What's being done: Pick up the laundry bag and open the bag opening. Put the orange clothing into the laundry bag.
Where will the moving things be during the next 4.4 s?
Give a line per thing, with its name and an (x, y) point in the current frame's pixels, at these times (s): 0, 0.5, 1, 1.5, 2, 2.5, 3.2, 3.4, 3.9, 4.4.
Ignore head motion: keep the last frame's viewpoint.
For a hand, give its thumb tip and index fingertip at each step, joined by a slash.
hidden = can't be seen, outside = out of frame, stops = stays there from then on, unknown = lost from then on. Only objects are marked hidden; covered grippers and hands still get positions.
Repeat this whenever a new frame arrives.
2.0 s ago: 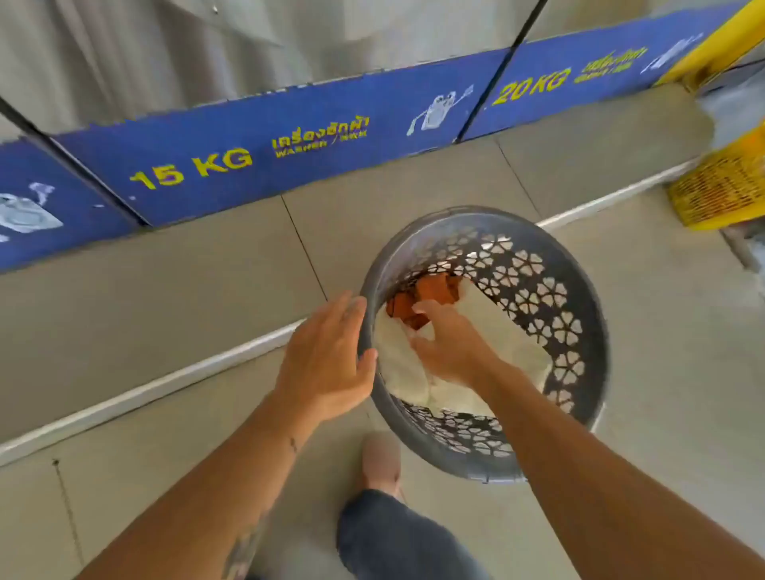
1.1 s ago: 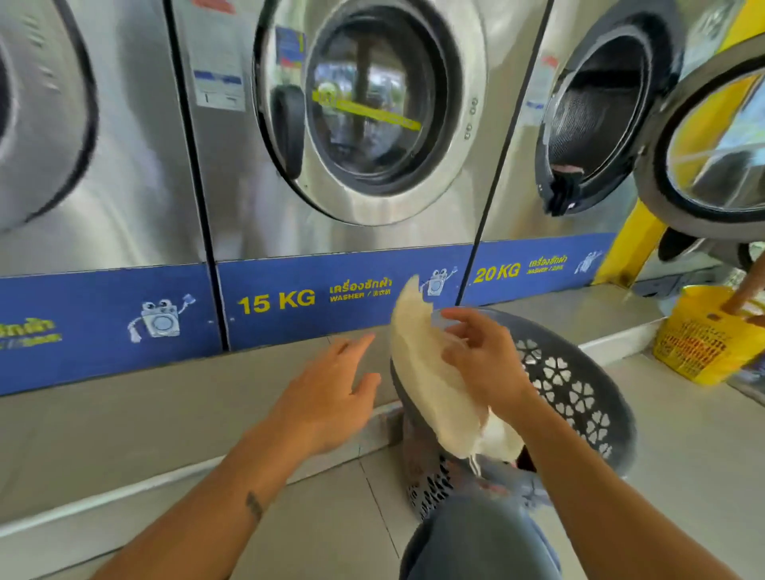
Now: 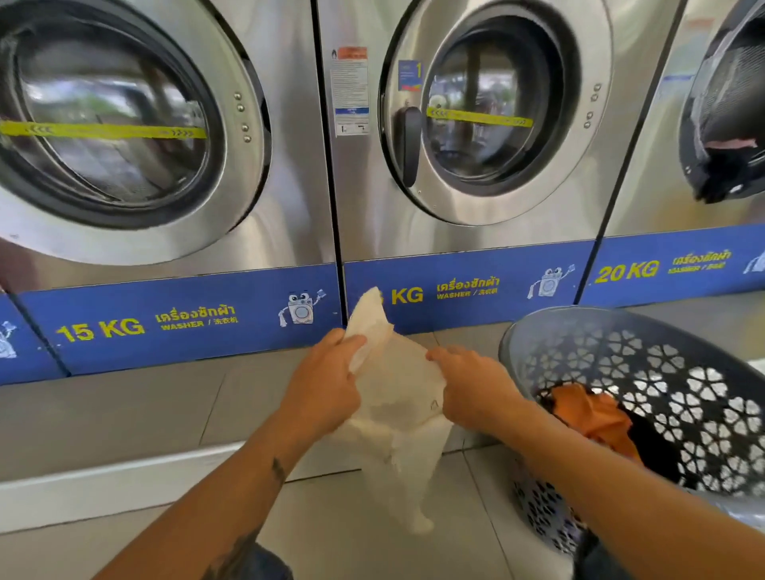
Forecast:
cream mesh laundry bag: (394, 413) (469, 381) (486, 374) (477, 366) (459, 388) (449, 396) (452, 400) stops
orange clothing: (595, 421) (595, 421) (582, 461) (585, 441) (502, 343) (494, 385) (480, 372) (511, 391) (500, 405) (488, 387)
left hand: (347, 373)/(363, 332) (446, 351)/(454, 320) (461, 352)/(474, 326) (442, 341)/(461, 318) (431, 347)/(444, 318) (432, 344)/(441, 321) (434, 347)/(446, 320) (431, 342)/(439, 320) (437, 349)/(445, 324) (436, 343)/(447, 317)
right hand: (447, 391)/(427, 351) (552, 387)/(542, 362) (588, 456)/(559, 405) (555, 395)/(549, 394) (498, 340)/(488, 324) (505, 376)/(501, 332) (480, 380)/(472, 346) (487, 387)/(466, 368) (507, 380)/(520, 380) (480, 391)/(460, 380)

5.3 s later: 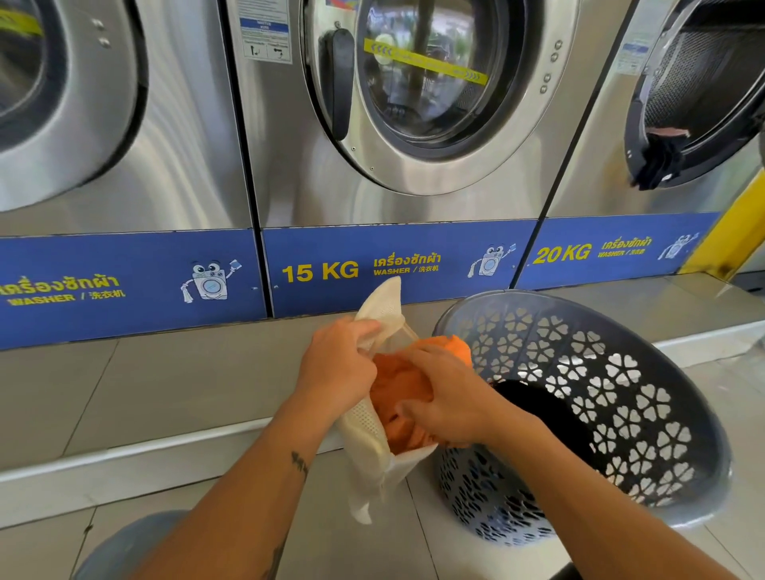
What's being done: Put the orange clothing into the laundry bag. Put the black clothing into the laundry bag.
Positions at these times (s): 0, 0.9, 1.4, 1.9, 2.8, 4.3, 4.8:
cream mesh laundry bag: (371, 431) (355, 439) (367, 442) (354, 512) (371, 457) (396, 428) (387, 433)
orange clothing: (406, 389) (401, 410) (402, 415) (363, 492) (389, 451) (417, 424) (407, 425)
black clothing: (544, 419) (544, 419) (544, 419) (544, 419) (544, 419) (528, 406) (503, 374)
left hand: (363, 349)/(377, 312) (357, 355)/(370, 322) (357, 346)/(368, 319) (321, 445)/(330, 431) (366, 385)/(371, 346) (396, 349)/(403, 326) (377, 343)/(381, 315)
right hand: (394, 405)/(389, 349) (394, 450)/(376, 400) (426, 397)/(415, 381) (388, 502)/(366, 477) (463, 403)/(446, 371) (518, 385)/(519, 385) (495, 335)/(492, 338)

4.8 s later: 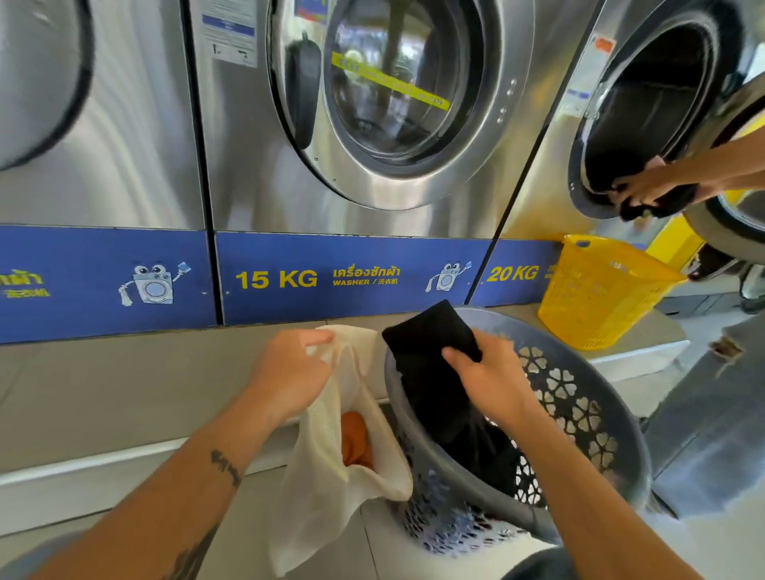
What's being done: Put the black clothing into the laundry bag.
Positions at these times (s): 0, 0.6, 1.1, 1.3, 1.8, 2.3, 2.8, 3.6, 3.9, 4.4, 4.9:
cream mesh laundry bag: (335, 448) (308, 456) (321, 456) (317, 462) (301, 454) (316, 460) (303, 461) (303, 451) (297, 458) (301, 466) (298, 467)
black clothing: (448, 389) (394, 403) (383, 411) (384, 412) (361, 421) (385, 419) (364, 410) (399, 407) (372, 419) (381, 405) (384, 443)
left hand: (329, 356)/(335, 327) (323, 343)/(332, 310) (331, 345)/(333, 319) (329, 347)/(334, 319) (311, 339)/(316, 313) (323, 348)/(328, 323) (308, 345)/(314, 313) (314, 346)/(328, 313) (304, 345)/(319, 316) (319, 353)/(332, 320) (312, 365)/(332, 330)
right hand: (446, 350)/(442, 352) (384, 438)/(354, 413) (396, 414)/(397, 392) (416, 408)/(410, 394) (390, 415)/(364, 380) (413, 406)/(437, 425) (378, 407)/(366, 374) (346, 458)/(337, 418) (386, 418)/(400, 355) (348, 449)/(339, 396) (391, 440)/(400, 375)

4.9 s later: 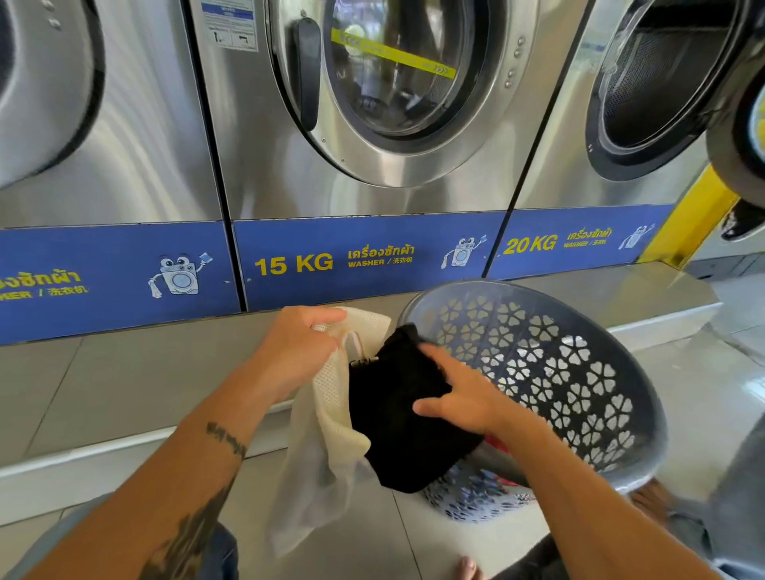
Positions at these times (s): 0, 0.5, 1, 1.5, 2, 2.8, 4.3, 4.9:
cream mesh laundry bag: (325, 433) (337, 430) (331, 436) (324, 495) (298, 529) (302, 523) (337, 545) (362, 511)
black clothing: (404, 409) (397, 386) (392, 408) (353, 450) (291, 483) (308, 474) (342, 493) (375, 475)
left hand: (332, 338)/(349, 305) (347, 335)/(357, 302) (335, 338)/(353, 304) (317, 401)/(326, 372) (263, 466)/(282, 422) (266, 466)/(300, 428) (299, 491)/(320, 448) (328, 446)/(336, 401)
right hand: (411, 407)/(417, 347) (369, 421)/(351, 383) (427, 419)/(403, 389) (373, 456)/(332, 425) (286, 504)/(273, 485) (331, 468)/(331, 462) (368, 515)/(353, 471) (441, 366)/(431, 334)

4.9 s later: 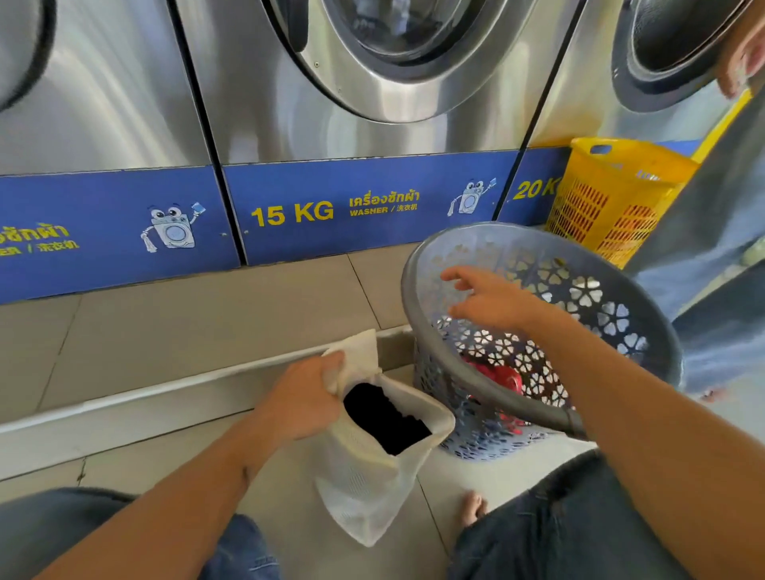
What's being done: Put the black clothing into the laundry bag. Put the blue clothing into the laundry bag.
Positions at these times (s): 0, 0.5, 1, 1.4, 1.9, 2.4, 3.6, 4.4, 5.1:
cream mesh laundry bag: (373, 452) (376, 413) (377, 413) (378, 442) (353, 434) (331, 398) (331, 472) (326, 475) (324, 476)
black clothing: (385, 419) (400, 397) (394, 397) (390, 413) (379, 402) hidden hidden hidden hidden
blue clothing: hidden (443, 350) (447, 341) (453, 329) (411, 350) (414, 331) (396, 384) (379, 409) (363, 396)
left hand: (337, 391)/(343, 348) (366, 347)/(370, 313) (355, 356)/(367, 321) (347, 378)/(362, 341) (332, 365)/(353, 325) (322, 326)/(339, 271) (295, 413)/(304, 364) stops
right hand: (451, 311)/(440, 279) (443, 380)/(437, 342) (432, 371)/(437, 368) (467, 329)/(467, 317) (427, 368)/(413, 332) (386, 380)/(361, 346) (384, 429)/(347, 376) (427, 410)/(402, 326) (388, 361)/(369, 336)

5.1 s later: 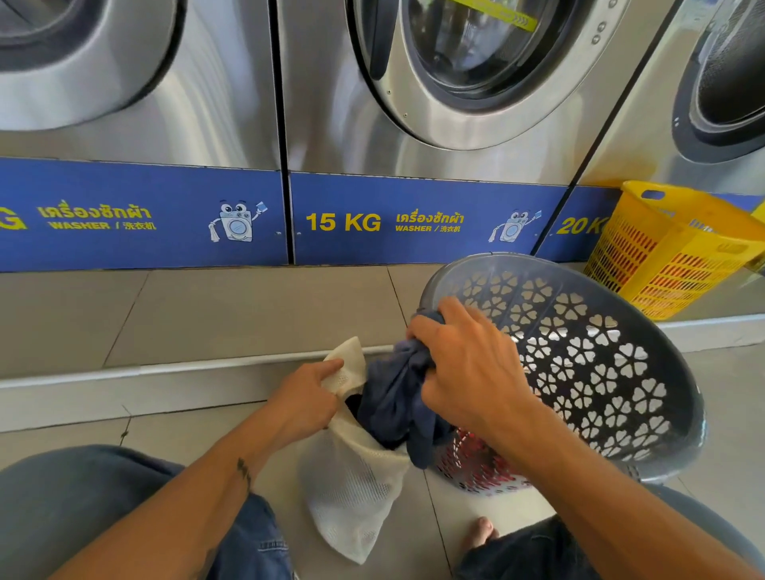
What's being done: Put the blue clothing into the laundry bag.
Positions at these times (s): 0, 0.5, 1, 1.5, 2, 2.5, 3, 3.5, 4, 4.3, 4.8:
cream mesh laundry bag: (351, 466) (327, 480) (331, 468) (319, 474) (309, 479) (319, 472) (311, 471) (312, 476) (320, 469) (327, 469) (327, 479)
blue clothing: (403, 395) (353, 408) (334, 426) (328, 422) (328, 425) (336, 446) (325, 444) (323, 436) (339, 434) (339, 429) (348, 449)
left hand: (330, 402)/(342, 357) (280, 405)/(303, 365) (281, 415)/(303, 369) (291, 407)/(289, 373) (268, 405)/(288, 371) (290, 398)/(315, 370) (284, 402)/(302, 371) (287, 401)/(303, 375) (288, 392)/(308, 367) (287, 389)/(307, 364) (296, 425)/(322, 398)
right hand: (429, 365)/(415, 340) (321, 425)/(310, 415) (349, 414)/(326, 403) (346, 432)/(339, 425) (303, 471)/(309, 477) (358, 439)/(345, 428) (316, 465)/(303, 447) (338, 494)/(336, 467) (328, 493)/(322, 480) (350, 464)/(344, 457) (349, 481)/(337, 449)

